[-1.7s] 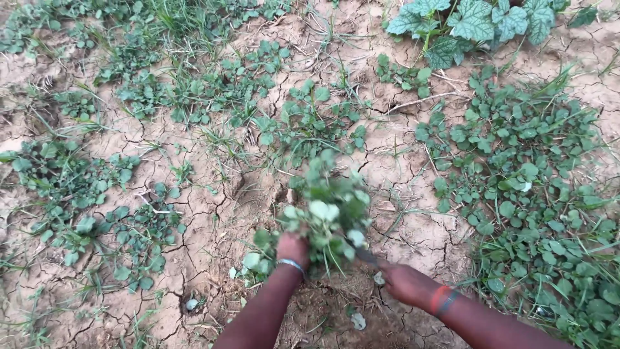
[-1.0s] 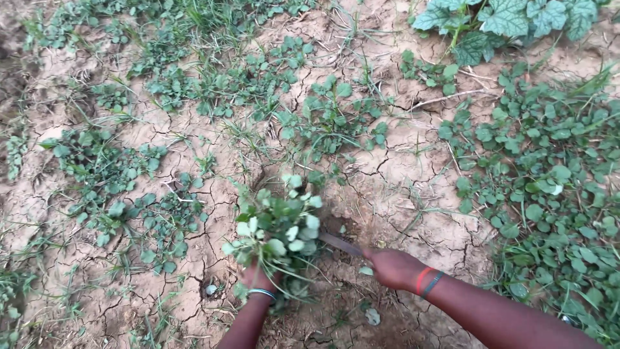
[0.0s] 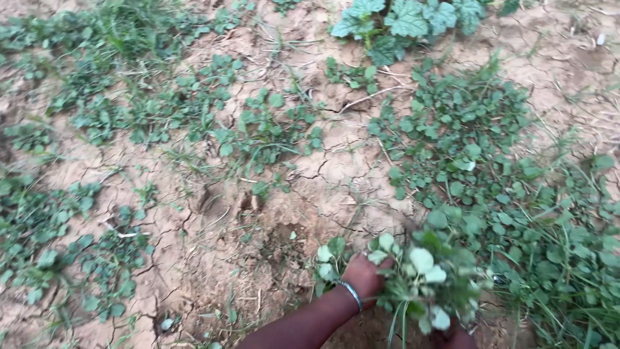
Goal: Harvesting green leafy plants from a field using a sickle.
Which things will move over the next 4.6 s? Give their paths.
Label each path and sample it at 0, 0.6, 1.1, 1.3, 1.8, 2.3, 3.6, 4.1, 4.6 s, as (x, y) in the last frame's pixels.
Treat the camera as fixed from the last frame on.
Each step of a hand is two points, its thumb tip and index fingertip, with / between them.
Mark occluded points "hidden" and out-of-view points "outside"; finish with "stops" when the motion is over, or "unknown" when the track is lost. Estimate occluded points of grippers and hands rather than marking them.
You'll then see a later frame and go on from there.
metal sickle: (350, 251) (399, 255) (413, 274) (424, 297) (409, 232) (428, 272) (393, 197) (409, 227) (393, 208)
large bunch of leafy greens: (418, 276) (384, 213) (394, 222) (397, 241) (440, 269) (416, 215) (370, 155) (383, 168) (429, 247)
left hand: (377, 281)/(389, 258) (357, 224)/(359, 214) (358, 237)/(365, 217) (362, 254)/(374, 240) (395, 273)/(397, 265) (385, 246)/(384, 224) (359, 184)/(350, 170) (355, 185)/(359, 179) (388, 256)/(391, 243)

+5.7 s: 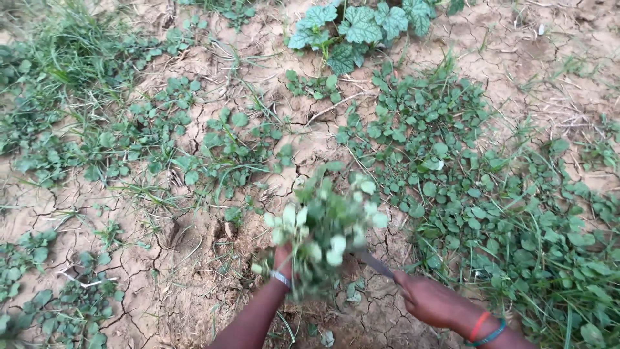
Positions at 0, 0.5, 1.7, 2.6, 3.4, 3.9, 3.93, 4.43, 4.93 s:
metal sickle: (374, 263) (352, 231) (365, 232) (305, 213) (339, 249) (276, 232) (273, 233) (246, 284) (229, 318)
large bunch of leafy greens: (318, 225) (302, 203) (171, 234) (272, 188) (301, 235) (191, 182) (172, 186) (132, 285) (192, 280)
left hand: (286, 235)/(298, 233) (298, 238)/(288, 222) (178, 234)/(189, 224) (278, 224)/(262, 206) (295, 269)/(288, 253) (165, 241)/(164, 216) (142, 242)/(141, 215) (119, 321)/(113, 315) (170, 303)/(173, 299)
right hand: (409, 294)/(399, 275) (365, 265)/(370, 245) (384, 293)/(387, 263) (315, 238)/(320, 224) (350, 271)/(346, 248) (322, 273)/(324, 245) (321, 275)/(325, 250) unknown

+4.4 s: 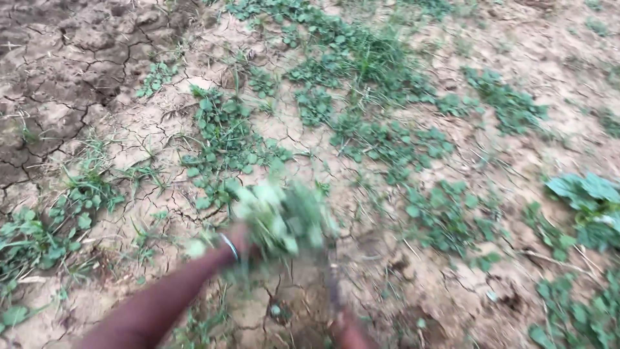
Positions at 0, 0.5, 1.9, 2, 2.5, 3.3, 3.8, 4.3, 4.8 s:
metal sickle: (367, 299) (310, 302) (307, 334) (300, 316) (302, 314) (306, 286) (311, 301) (308, 309) (305, 317)
large bunch of leafy greens: (281, 218) (311, 250) (317, 283) (318, 271) (317, 268) (314, 237) (315, 244) (305, 328) (286, 275)
left hand: (257, 235)/(254, 226) (288, 253)/(287, 250) (283, 273)/(291, 265) (283, 263)/(287, 256) (284, 264)/(294, 252) (290, 249)/(291, 230) (290, 263)/(295, 239) (268, 342)/(281, 319) (249, 282)/(262, 260)

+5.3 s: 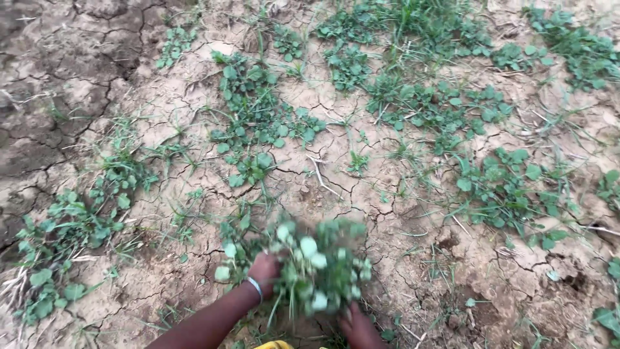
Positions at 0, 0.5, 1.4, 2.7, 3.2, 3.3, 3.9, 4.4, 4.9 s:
metal sickle: (346, 310) (312, 246) (316, 256) (287, 255) (328, 290) (318, 261) (327, 290) (292, 210) (308, 268)
large bunch of leafy greens: (312, 267) (285, 199) (282, 222) (259, 210) (310, 244) (300, 214) (302, 240) (266, 157) (291, 214)
left hand: (279, 267)/(285, 253) (268, 221)/(260, 197) (256, 236)/(252, 231) (236, 236)/(229, 223) (273, 261)/(273, 249) (274, 236)/(269, 220) (271, 261)/(276, 238) (259, 191)/(244, 169) (265, 240)/(264, 214)
right hand: (341, 318)/(348, 299) (317, 281)/(323, 268) (318, 278)/(321, 263) (305, 289)/(301, 270) (325, 306)/(330, 288) (319, 287)/(324, 271) (336, 323)/(337, 303) (299, 248)/(303, 226) (327, 307)/(326, 285)

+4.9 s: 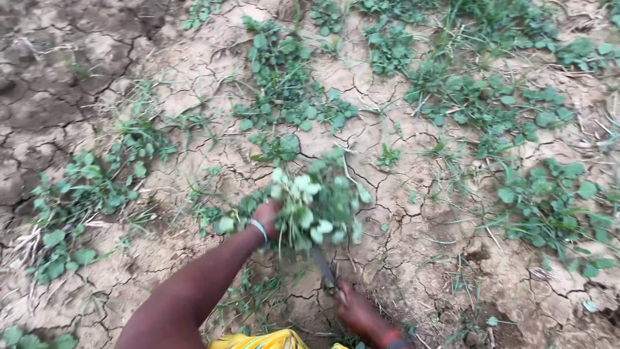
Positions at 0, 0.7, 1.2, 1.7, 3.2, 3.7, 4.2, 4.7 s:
metal sickle: (323, 264) (249, 227) (304, 231) (465, 233) outside (496, 243) (479, 209) (470, 235)
large bunch of leafy greens: (310, 206) (202, 170) (207, 198) hidden hidden hidden hidden hidden
left hand: (281, 230)/(283, 202) (204, 201)/(182, 185) (185, 226)/(173, 194) (183, 208)/(199, 178) (571, 195)/(576, 181) (463, 208)/(447, 176) (451, 182)/(442, 165) (450, 182)/(444, 180)
right hand: (339, 306)/(339, 283) (269, 265)/(266, 243) (331, 277)/(326, 255) (483, 301)/(493, 274) outside (481, 282)/(486, 279) (473, 243)/(478, 230) (465, 285)/(478, 267)

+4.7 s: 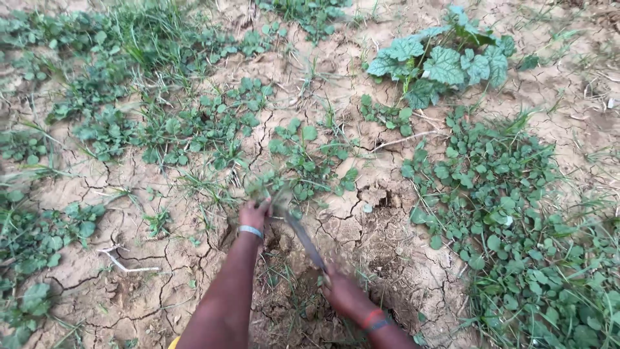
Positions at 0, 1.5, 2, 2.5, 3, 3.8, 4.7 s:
metal sickle: (303, 238) (311, 246) (360, 241) (360, 233) (351, 216) (358, 216) (364, 221)
small clump of leafy greens: (302, 163) (302, 163) (302, 163) (302, 163) (318, 160) (323, 160) (282, 163)
left hand: (268, 200)/(265, 201) (269, 209)/(260, 206) (310, 211)/(303, 198) (333, 206)/(319, 181) (336, 188)/(337, 178) (333, 185)/(322, 187) (285, 184)/(276, 181)
right hand: (323, 285)/(326, 260) (330, 299)/(336, 279) (346, 295)/(358, 286) (355, 283)/(367, 267) (350, 254)/(361, 236) (359, 258)/(368, 243) (366, 278)/(375, 262)

